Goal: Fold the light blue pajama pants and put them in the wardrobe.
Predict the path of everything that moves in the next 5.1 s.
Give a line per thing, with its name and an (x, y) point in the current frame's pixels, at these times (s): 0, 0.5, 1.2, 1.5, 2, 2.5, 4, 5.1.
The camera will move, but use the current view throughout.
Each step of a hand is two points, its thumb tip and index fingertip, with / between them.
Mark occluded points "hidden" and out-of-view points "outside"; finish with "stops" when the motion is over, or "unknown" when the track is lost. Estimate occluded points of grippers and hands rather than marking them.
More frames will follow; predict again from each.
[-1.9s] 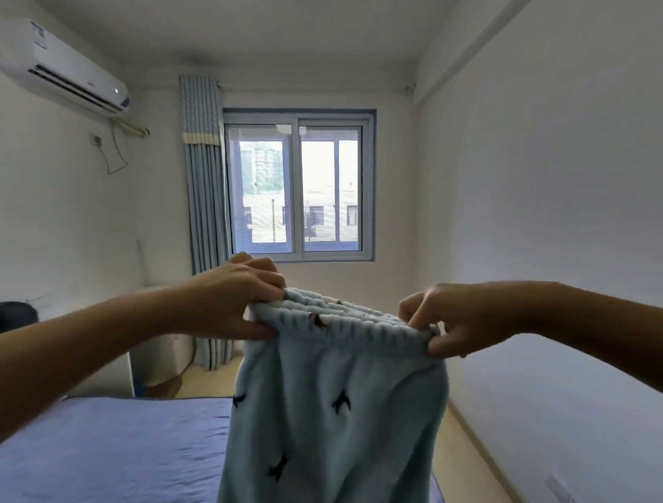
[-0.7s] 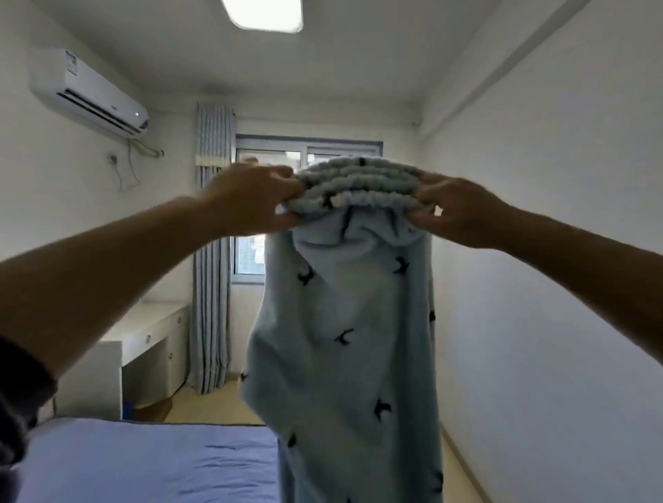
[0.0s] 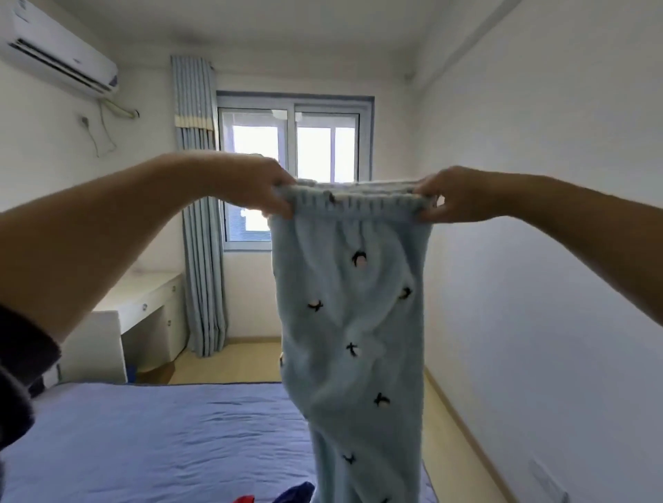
light blue fleece pajama pants: (354, 353) (381, 331) (355, 231) (362, 352) outside outside outside outside
left hand: (292, 211)/(287, 213) (311, 183)/(300, 195) (301, 138)/(301, 133) (334, 302)/(328, 297) outside outside outside outside
right hand: (413, 213)/(426, 216) (420, 173)/(431, 190) (428, 150)/(415, 131) (438, 308)/(425, 307) outside outside outside outside

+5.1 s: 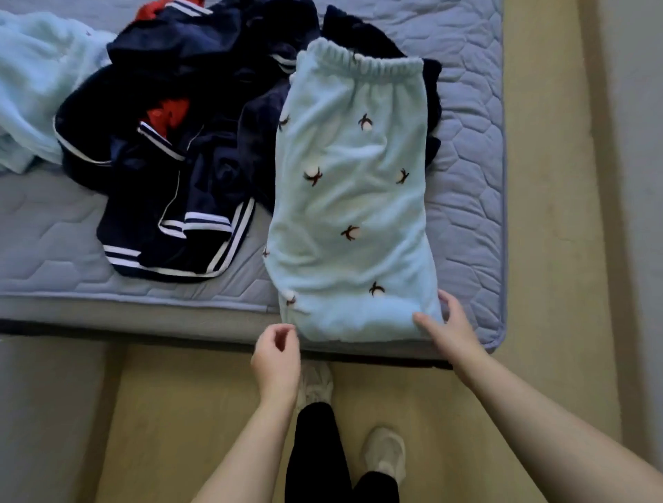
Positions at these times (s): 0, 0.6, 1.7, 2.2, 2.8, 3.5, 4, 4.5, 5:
light blue fleece pajama pants: (354, 202) (354, 211) (359, 232) (367, 302) (377, 197) (427, 301) (424, 293) stops
left hand: (293, 331)/(292, 326) (335, 340)/(326, 341) (314, 341)/(310, 338) (296, 375)/(250, 336) (346, 160)/(313, 136) (397, 298)/(374, 296) (362, 243)/(353, 249) (355, 237)/(344, 257) (354, 244)/(355, 252)
right hand: (415, 311)/(432, 292) (433, 323)/(434, 325) (424, 333)/(435, 325) (472, 390)/(469, 330) (425, 193)/(442, 210) (464, 295)/(470, 306) (479, 237)/(482, 248) (489, 222)/(488, 235) (489, 224)/(487, 240)

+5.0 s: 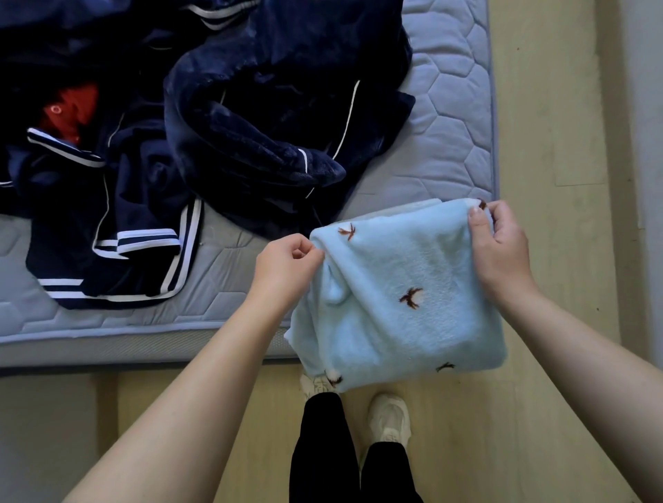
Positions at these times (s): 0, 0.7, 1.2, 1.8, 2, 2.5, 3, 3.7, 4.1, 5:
light blue fleece pajama pants: (402, 294) (395, 292) (392, 290) (394, 291) (393, 295) (394, 278) (385, 261) (394, 270) (407, 386) hidden
left hand: (316, 250)/(317, 261) (289, 254)/(296, 268) (276, 234)/(278, 247) (321, 233)/(297, 211) (327, 301)/(280, 283) (315, 266)/(273, 242) (370, 252)/(363, 208) (349, 270)/(344, 279) (309, 449)/(336, 391) unknown
right hand: (474, 207)/(473, 226) (482, 204)/(485, 225) (471, 200)/(473, 212) (475, 200)/(477, 203) (457, 276)/(455, 268) (474, 240)/(513, 207) (396, 243)/(393, 206) (459, 262)/(440, 271) (534, 348)/(481, 352) unknown

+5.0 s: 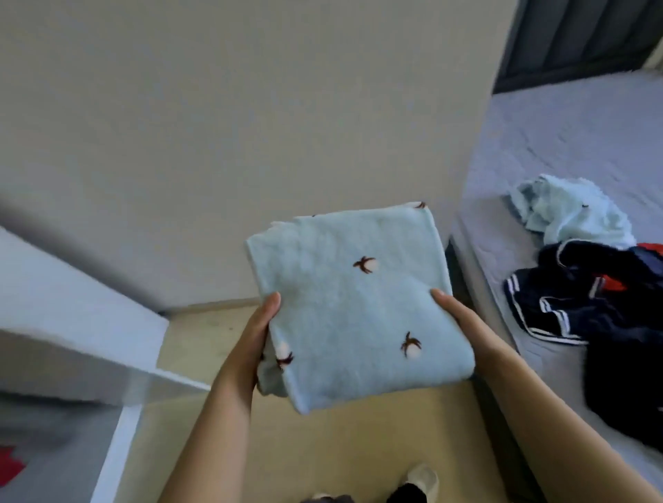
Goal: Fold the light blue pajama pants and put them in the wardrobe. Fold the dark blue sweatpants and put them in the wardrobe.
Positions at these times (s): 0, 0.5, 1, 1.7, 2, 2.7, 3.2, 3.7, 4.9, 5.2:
light blue fleece pajama pants: (357, 306) outside outside hidden hidden hidden hidden hidden hidden hidden
left hand: (288, 290)/(310, 300) outside unknown
right hand: (432, 293)/(408, 303) outside outside unknown

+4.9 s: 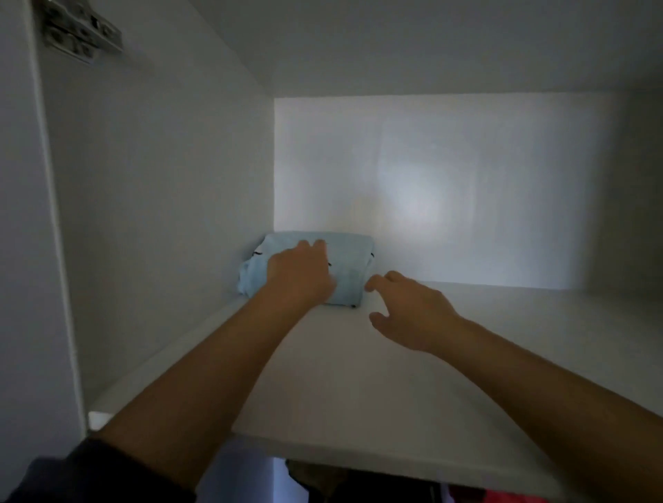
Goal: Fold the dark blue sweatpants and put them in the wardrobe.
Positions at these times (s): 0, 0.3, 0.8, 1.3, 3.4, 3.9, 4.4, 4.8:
light blue fleece pajama pants: (309, 267) (369, 328) hidden hidden hidden hidden hidden hidden
left hand: (331, 270)/(319, 245) outside/(646, 401) unknown
right hand: (367, 308)/(361, 279) outside unknown

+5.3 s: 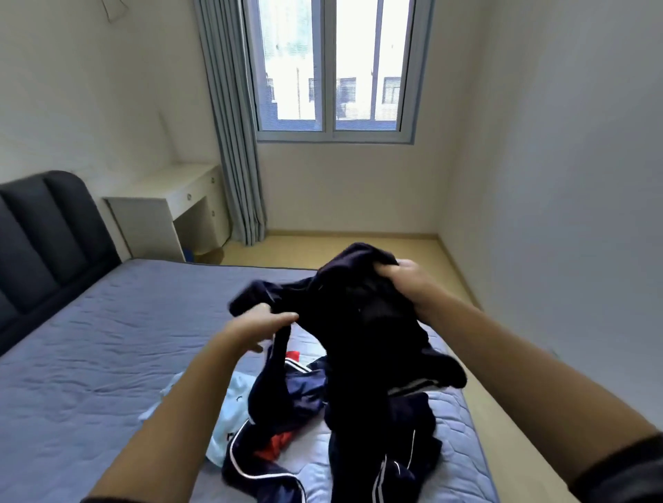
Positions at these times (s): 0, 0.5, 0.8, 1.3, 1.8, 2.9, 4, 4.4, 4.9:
dark blue sweatpants with white side stripes: (357, 353) (358, 377) (357, 382) (379, 386) (383, 387) (368, 328) (364, 271) (375, 280) (380, 346)
left hand: (297, 316)/(284, 319) (363, 264)/(346, 221) (373, 245)/(359, 250) (333, 225)/(319, 236) (312, 300)/(315, 278) (315, 188)/(279, 185) (288, 116)/(279, 94) (299, 152)/(317, 141) (364, 240)/(378, 228)
right hand: (371, 268)/(367, 271) (366, 257)/(353, 261) (377, 255)/(362, 266) (456, 336)/(432, 338) (479, 282)/(463, 266) (469, 215)/(497, 223) (471, 119)/(475, 121) (492, 144)/(484, 140) (410, 255)/(400, 241)

